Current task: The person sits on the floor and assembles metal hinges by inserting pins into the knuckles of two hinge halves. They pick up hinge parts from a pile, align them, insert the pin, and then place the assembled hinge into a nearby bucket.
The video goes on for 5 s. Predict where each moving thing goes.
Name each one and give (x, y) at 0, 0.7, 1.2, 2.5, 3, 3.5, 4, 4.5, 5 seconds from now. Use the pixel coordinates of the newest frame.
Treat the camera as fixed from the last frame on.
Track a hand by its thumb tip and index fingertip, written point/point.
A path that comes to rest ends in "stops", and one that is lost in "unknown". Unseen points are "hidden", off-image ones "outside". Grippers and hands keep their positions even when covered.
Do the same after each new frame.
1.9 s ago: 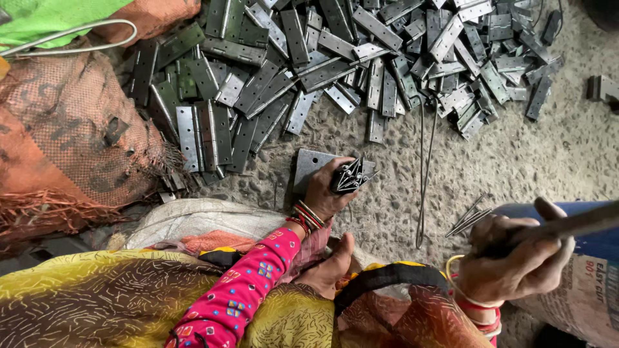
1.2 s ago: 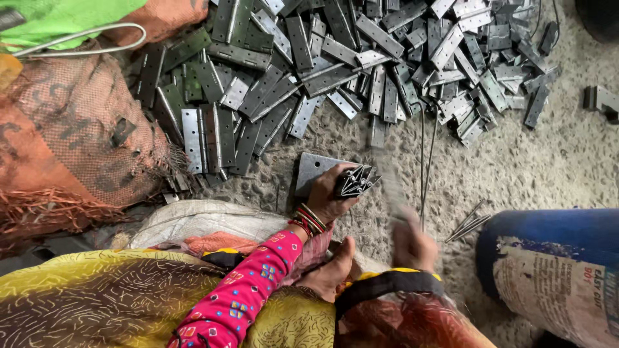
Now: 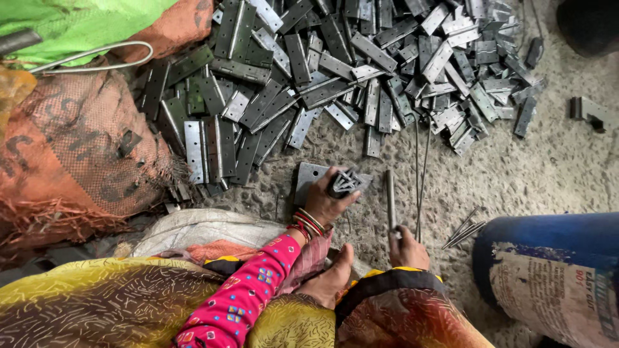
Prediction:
bundle of metal hinges: (345, 183) (371, 194) outside hidden hidden hidden hidden hidden hidden
stack of metal hinges: hidden hidden hidden hidden (327, 88) (328, 131) (317, 160) (302, 171) (296, 166)
metal hinge: hidden hidden hidden hidden hidden (319, 100) (319, 100) (318, 105) (332, 112)
left hand: (357, 192)/(345, 174) (376, 189)/(381, 187) (324, 145)/(328, 144) (298, 133)/(305, 134) (302, 132)/(307, 130) (303, 138)/(305, 136) (302, 141)/(307, 148) (301, 155)/(306, 144) (287, 142)/(297, 140)
right hand: (391, 233)/(399, 226) (382, 219)/(372, 205) outside (335, 104)/(338, 80) (333, 110)/(330, 86) (335, 132)/(332, 125) (333, 156)/(322, 153) (319, 127)/(331, 115) (344, 115)/(345, 118)

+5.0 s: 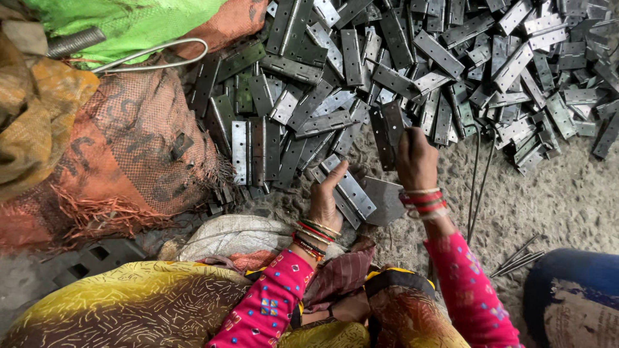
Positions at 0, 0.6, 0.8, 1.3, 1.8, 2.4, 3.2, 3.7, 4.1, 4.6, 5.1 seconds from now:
stack of metal hinges: (343, 190) (334, 192) (331, 193) (328, 194) (327, 193) (330, 193) (337, 200) (345, 198) (345, 195) (343, 195) (345, 199)
metal hinge: (324, 124) (316, 128) (318, 133) (322, 138) (378, 175) (422, 167) (435, 184) (376, 193) (382, 188) (412, 181) (379, 195)
left hand: (337, 166)/(347, 161) (339, 175)/(335, 170) (336, 173)/(335, 170) (330, 177)/(311, 185) (328, 174)/(320, 176) (331, 173)/(331, 173) (344, 181)/(346, 184) (359, 182)/(352, 189) (361, 186)/(351, 182) (350, 183)/(347, 186) (362, 186)/(342, 201)
right hand: (400, 136)/(401, 139) (334, 132)/(327, 111) (336, 143)/(333, 123) (331, 148)/(334, 136) (395, 196)/(394, 165) (419, 190)/(429, 179) (413, 197)/(426, 190) (382, 214)/(388, 204) (385, 214)/(388, 206) (409, 210)/(418, 204) (382, 216)/(391, 208)

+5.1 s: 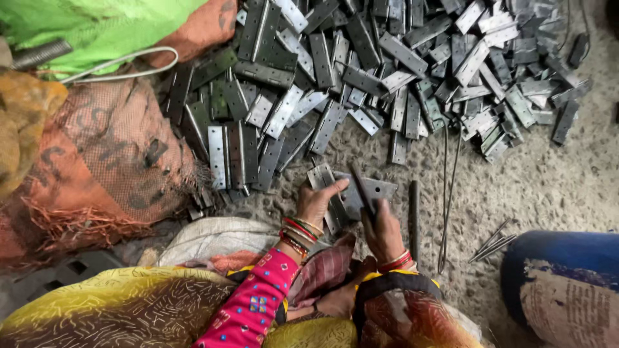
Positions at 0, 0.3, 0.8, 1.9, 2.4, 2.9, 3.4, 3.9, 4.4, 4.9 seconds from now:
stack of metal hinges: (329, 196) (337, 198) (342, 201) (320, 169) (327, 170) (333, 172) (330, 191) (336, 191) stops
metal hinge: (362, 191) (362, 195) (373, 202) (542, 256) outside hidden hidden hidden hidden hidden
metal hinge: hidden hidden hidden hidden hidden hidden hidden (346, 123) (416, 130) (389, 173)
left hand: (344, 183)/(326, 199) (353, 192)/(347, 191) (360, 193)/(357, 186) (323, 150)/(326, 148) unknown
right hand: (366, 212)/(374, 203) (367, 212)/(373, 197) (373, 216)/(376, 201) (537, 271)/(513, 260) outside outside (413, 124)/(426, 125) (343, 126)/(358, 125) (417, 146)/(420, 133) (395, 185)/(396, 177)

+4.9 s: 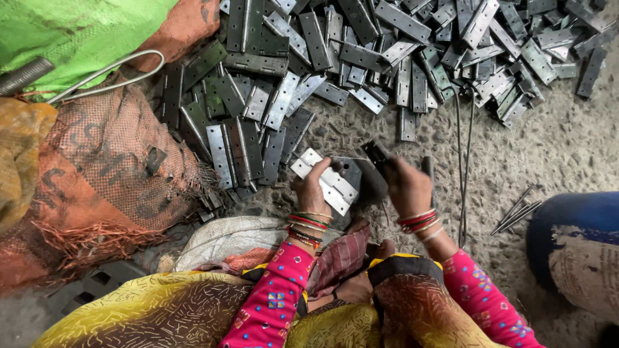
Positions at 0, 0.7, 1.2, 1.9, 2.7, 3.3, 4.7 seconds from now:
stack of metal hinges: (325, 181) (332, 182) (334, 184) (331, 187) (325, 182) (338, 189) (337, 185)
metal hinge: (407, 124) (409, 123) (403, 133) (412, 132) (389, 166) hidden hidden
metal hinge: hidden hidden (409, 120) (409, 120) (409, 120) (407, 121) (377, 170)
left hand: (324, 161)/(322, 158) (335, 164)/(335, 161) (336, 166)/(337, 163) (336, 169)/(334, 166) (333, 165)/(330, 167) (345, 170)/(342, 167) (338, 161)/(334, 161)
right hand: (385, 169)/(386, 161) (411, 103)/(432, 98) (413, 142)/(413, 141) (419, 142)/(421, 135) (389, 177)/(396, 175) (398, 132)/(418, 128) (392, 178)/(387, 169)

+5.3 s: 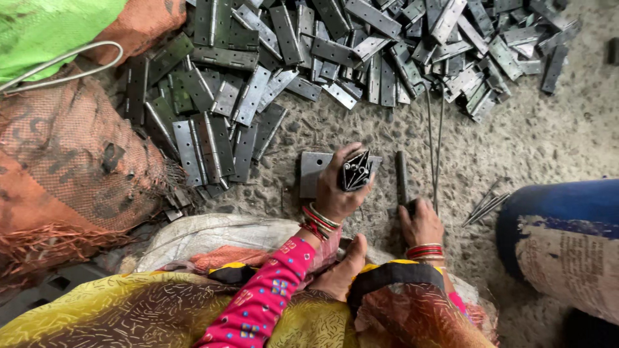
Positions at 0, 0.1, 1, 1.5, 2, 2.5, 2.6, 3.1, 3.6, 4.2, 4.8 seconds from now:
steel striking rod: (402, 189) (405, 191) (442, 169) (442, 171) (442, 175) (398, 185) (400, 186) (394, 185) stops
stack of metal hinges: (355, 170) (360, 171) (360, 171) (361, 172) (364, 171) (363, 173) (361, 174) (358, 177) (522, 207) outside hidden
left hand: (370, 174)/(356, 148) (373, 176)/(362, 148) (371, 180)/(361, 155) (372, 180)/(363, 154) (375, 182)/(366, 155) (375, 182)/(366, 158) (372, 178)/(362, 159) (357, 166)/(361, 162) (324, 138)/(334, 133) (312, 128)/(317, 125) (295, 148)/(297, 143)
right hand: (402, 207)/(416, 205) (404, 208)/(414, 208) (441, 222)/(444, 201) (434, 213)/(437, 193) (432, 219)/(437, 199) (405, 210)/(411, 202) (404, 211)/(415, 200) (368, 204)/(361, 190) (543, 240)/(518, 215) outside (514, 56)/(537, 47)

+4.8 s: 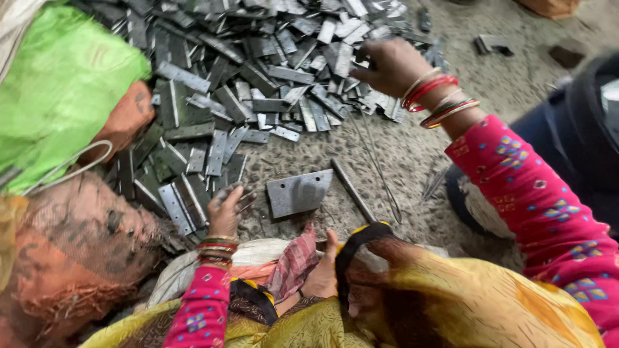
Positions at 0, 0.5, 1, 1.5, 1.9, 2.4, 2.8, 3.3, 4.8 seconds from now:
long bent wire hook: (379, 169) (368, 157) (305, 159) (97, 176) (240, 175) (196, 119) (162, 108) (263, 148) (302, 150)
left hand: (239, 187)/(241, 183) (249, 188)/(250, 185) (263, 197)/(259, 195) (261, 199)/(255, 188) (261, 198)/(256, 197) (268, 204)/(261, 201) (266, 205)/(258, 199) (272, 208)/(265, 202) (269, 210)/(258, 199)
right hand: (354, 75)/(367, 65) (379, 201)/(392, 199) (322, 176)/(320, 168) (195, 169)/(153, 169) (307, 160)/(279, 157) (260, 136)/(234, 125) (239, 137)/(204, 123) (321, 195)/(299, 172) (326, 190)/(321, 161)

